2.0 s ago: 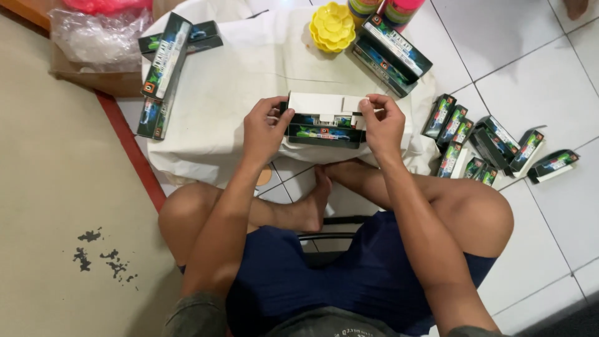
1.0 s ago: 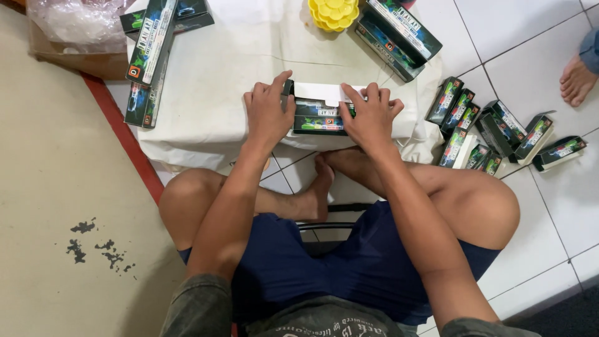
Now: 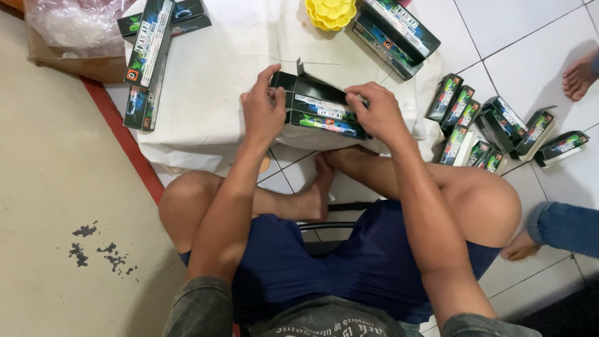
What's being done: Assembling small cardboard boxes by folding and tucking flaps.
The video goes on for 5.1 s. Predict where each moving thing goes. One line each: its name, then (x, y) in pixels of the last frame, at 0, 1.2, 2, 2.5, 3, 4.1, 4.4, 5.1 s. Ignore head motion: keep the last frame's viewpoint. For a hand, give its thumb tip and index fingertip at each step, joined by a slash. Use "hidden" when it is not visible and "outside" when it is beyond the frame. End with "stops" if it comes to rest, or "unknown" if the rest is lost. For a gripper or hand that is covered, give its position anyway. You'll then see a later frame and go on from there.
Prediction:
dark green printed cardboard box: (321, 104) (316, 105) (320, 84) (320, 80) (322, 87) stops
left hand: (279, 93)/(278, 68) (273, 85)/(274, 77) (281, 121)/(298, 86) (284, 111)/(284, 111) (291, 116)/(290, 114) (298, 107)/(302, 106) (313, 136)/(318, 116) (315, 131)/(324, 114)
right hand: (349, 95)/(345, 91) (357, 92)/(353, 87) (350, 101)/(339, 99) (358, 105)/(369, 60) (364, 115)/(363, 111) (324, 125)/(323, 110) (323, 135)/(322, 111) (334, 133)/(335, 114)

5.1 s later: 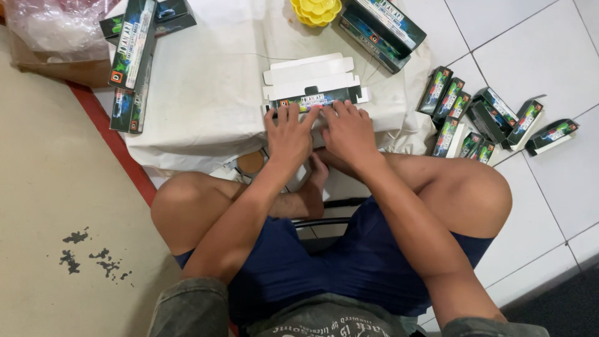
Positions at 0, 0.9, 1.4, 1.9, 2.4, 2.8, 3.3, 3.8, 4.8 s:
left hand: (305, 130)/(314, 112) (309, 133)/(307, 110) (308, 126)/(310, 111) (309, 125)/(315, 112) (318, 144)/(317, 113) (301, 123)/(303, 100) (282, 118)/(282, 102) (287, 111)/(286, 82) (286, 121)/(272, 71)
right hand: (325, 130)/(325, 112) (324, 131)/(327, 112) (324, 134)/(329, 107) (325, 138)/(326, 110) (331, 120)/(330, 103) (329, 118)/(339, 95) (340, 116)/(343, 100) (337, 104)/(345, 73) (332, 114)/(346, 75)

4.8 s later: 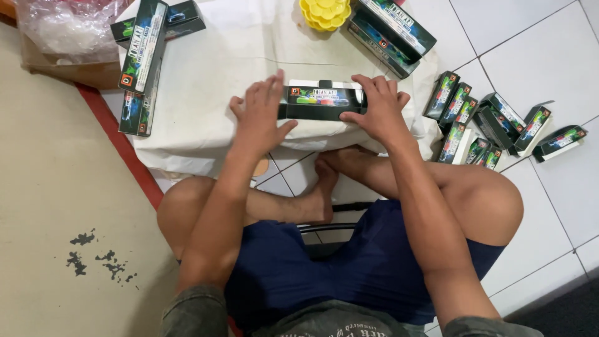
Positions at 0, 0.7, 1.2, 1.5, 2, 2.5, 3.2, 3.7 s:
dark green printed cardboard box: (324, 101) (325, 104) (330, 97) (330, 93) (323, 88) stops
left hand: (295, 124)/(282, 73) (290, 117)/(287, 109) (304, 111)/(278, 62) (299, 100)/(273, 61) (295, 96)/(277, 64) (296, 101)/(287, 71) (315, 116)/(313, 105) (321, 109)/(312, 105)
right hand: (340, 117)/(355, 78) (359, 127)/(358, 120) (367, 126)/(358, 98) (363, 117)/(378, 58) (351, 96)/(373, 57) (322, 126)/(319, 104) (327, 110)/(329, 101) (340, 112)/(332, 104)

